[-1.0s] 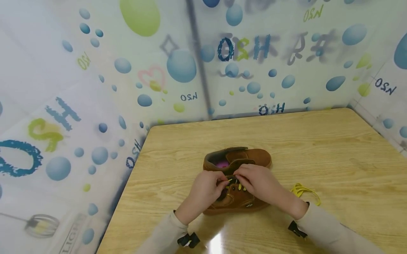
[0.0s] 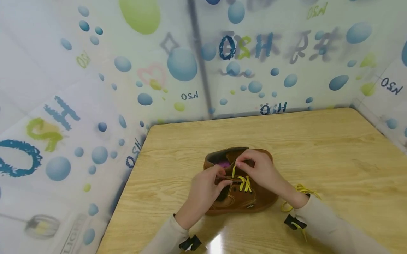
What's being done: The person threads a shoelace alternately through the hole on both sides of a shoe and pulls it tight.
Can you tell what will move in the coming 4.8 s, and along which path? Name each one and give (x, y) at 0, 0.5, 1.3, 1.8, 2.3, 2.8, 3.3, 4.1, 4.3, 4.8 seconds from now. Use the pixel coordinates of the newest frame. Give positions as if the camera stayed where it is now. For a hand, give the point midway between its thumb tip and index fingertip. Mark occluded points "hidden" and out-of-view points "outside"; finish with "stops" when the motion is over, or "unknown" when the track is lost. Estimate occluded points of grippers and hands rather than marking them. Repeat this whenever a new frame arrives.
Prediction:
yellow shoelace: (243, 182) (244, 181) (236, 181) (229, 180) (226, 181) (230, 182) (235, 180) stops
left hand: (226, 182) (218, 193) (217, 183) (218, 169) (221, 173) (227, 184) (220, 187) (229, 189) stops
right hand: (234, 163) (236, 166) (234, 178) (233, 187) stops

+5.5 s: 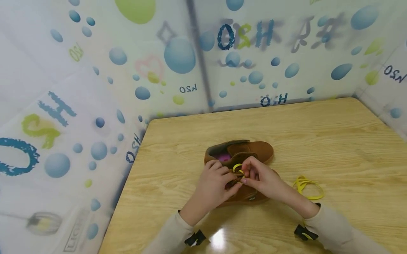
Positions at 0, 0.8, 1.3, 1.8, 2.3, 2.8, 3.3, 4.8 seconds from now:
yellow shoelace: (238, 171) (243, 178) (229, 186) (244, 179) stops
yellow shoelace: (307, 187) (307, 187) (307, 187) (307, 187) (305, 187) (304, 188) (303, 194) (272, 158)
left hand: (235, 183) (224, 183) (220, 172) (215, 177) (225, 163) (249, 156) (249, 157) (241, 104)
right hand: (239, 177) (237, 167) (220, 170) (274, 167) (299, 214) (275, 168) (258, 159) (248, 134)

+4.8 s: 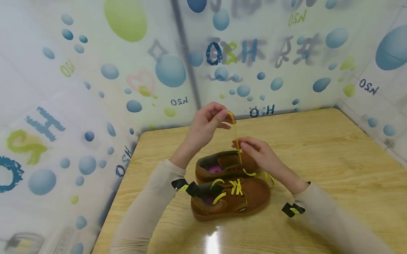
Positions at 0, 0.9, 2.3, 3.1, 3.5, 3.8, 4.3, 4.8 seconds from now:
yellow shoelace: (243, 164) (244, 164) (239, 157) (236, 150) (246, 153) (244, 155) (238, 153) (236, 157)
left hand: (227, 115) (234, 144) unknown
right hand: (235, 143) (237, 149) (236, 151) (238, 139) (243, 154) (238, 168) stops

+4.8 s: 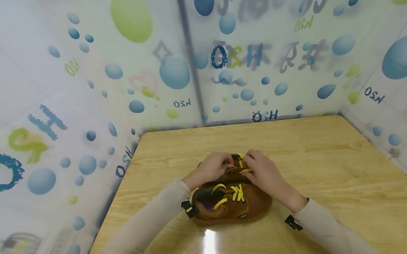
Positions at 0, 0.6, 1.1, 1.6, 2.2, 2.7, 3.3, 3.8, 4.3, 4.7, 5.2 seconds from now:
yellow shoelace: (241, 163) (238, 164) (237, 165) (236, 165) (240, 168) (252, 175) (241, 169) (240, 169) (240, 169) (241, 171) (239, 162)
left hand: (228, 164) (211, 140) (191, 137) (191, 142) (217, 170) (227, 159) (234, 155) (228, 161) (225, 160) (230, 163) (218, 142)
right hand: (240, 171) (240, 170) (241, 171) (241, 170) (266, 193) (264, 163) (234, 154) (233, 153) (227, 157) (229, 156) (233, 155)

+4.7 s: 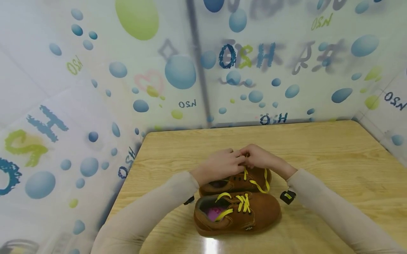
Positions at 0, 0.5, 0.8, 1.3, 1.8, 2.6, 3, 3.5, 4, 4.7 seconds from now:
yellow shoelace: (248, 179) (247, 169) (247, 172) (245, 175) (243, 170) hidden hidden (240, 169) (241, 170) (230, 172)
left hand: (237, 169) (225, 148) (218, 173) (219, 172) (229, 167) (243, 175) (226, 175) (232, 178) (232, 179) (194, 153)
right hand: (236, 162) (240, 160) (243, 165) (241, 168) (241, 166) (241, 180) unknown

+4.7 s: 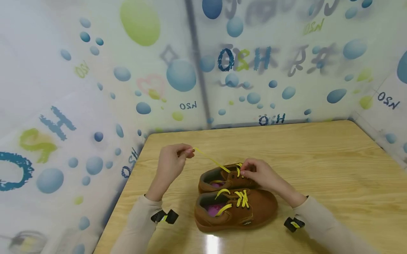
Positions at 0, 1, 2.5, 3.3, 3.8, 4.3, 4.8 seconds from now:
yellow shoelace: (229, 169) (235, 170) (233, 168) (236, 175) (232, 169) (235, 167) (240, 168)
left hand: (194, 150) (213, 154) (217, 183) (212, 158) (218, 145) (225, 178) (214, 168)
right hand: (237, 173) (231, 162) (218, 140) (207, 167) (216, 153) (222, 141) (230, 136)

